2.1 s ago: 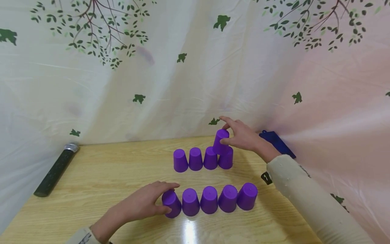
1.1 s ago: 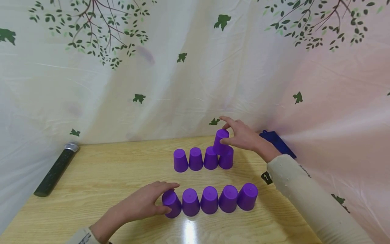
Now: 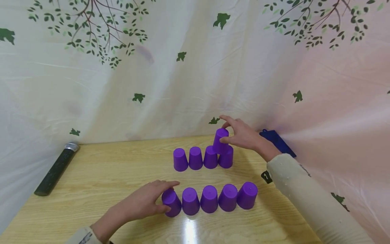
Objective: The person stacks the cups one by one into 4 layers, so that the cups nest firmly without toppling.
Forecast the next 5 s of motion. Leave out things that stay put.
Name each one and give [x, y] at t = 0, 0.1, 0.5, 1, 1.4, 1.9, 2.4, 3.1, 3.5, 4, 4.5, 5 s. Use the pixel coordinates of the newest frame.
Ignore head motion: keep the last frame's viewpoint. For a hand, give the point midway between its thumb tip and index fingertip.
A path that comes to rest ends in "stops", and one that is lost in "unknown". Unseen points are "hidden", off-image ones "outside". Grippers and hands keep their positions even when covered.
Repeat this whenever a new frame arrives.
purple plastic cup: [172, 203] [172, 203] [172, 203] [173, 203] [173, 203] [173, 203] [172, 202] [168, 181] [169, 163] [173, 146] [180, 142] [183, 141]
left hand: [176, 195] [176, 195] [176, 196] [175, 195] [176, 195] [175, 194] [175, 193] [170, 171] [170, 153] [175, 136] [183, 131] [185, 131]

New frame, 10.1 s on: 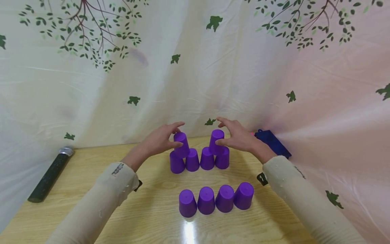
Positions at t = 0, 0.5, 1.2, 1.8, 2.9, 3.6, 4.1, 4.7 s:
left hand: [184, 134] [185, 134] [184, 134] [184, 134] [167, 152] [183, 186] [188, 195] [190, 195]

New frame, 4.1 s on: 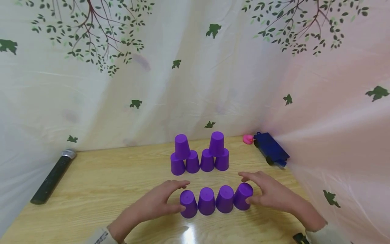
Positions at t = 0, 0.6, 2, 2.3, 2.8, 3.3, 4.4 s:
purple plastic cup: [243, 197] [243, 196] [240, 170] [228, 160] [210, 148] [200, 140] [199, 139]
right hand: [242, 187] [242, 187] [241, 160] [230, 148] [210, 134] [199, 126] [196, 126]

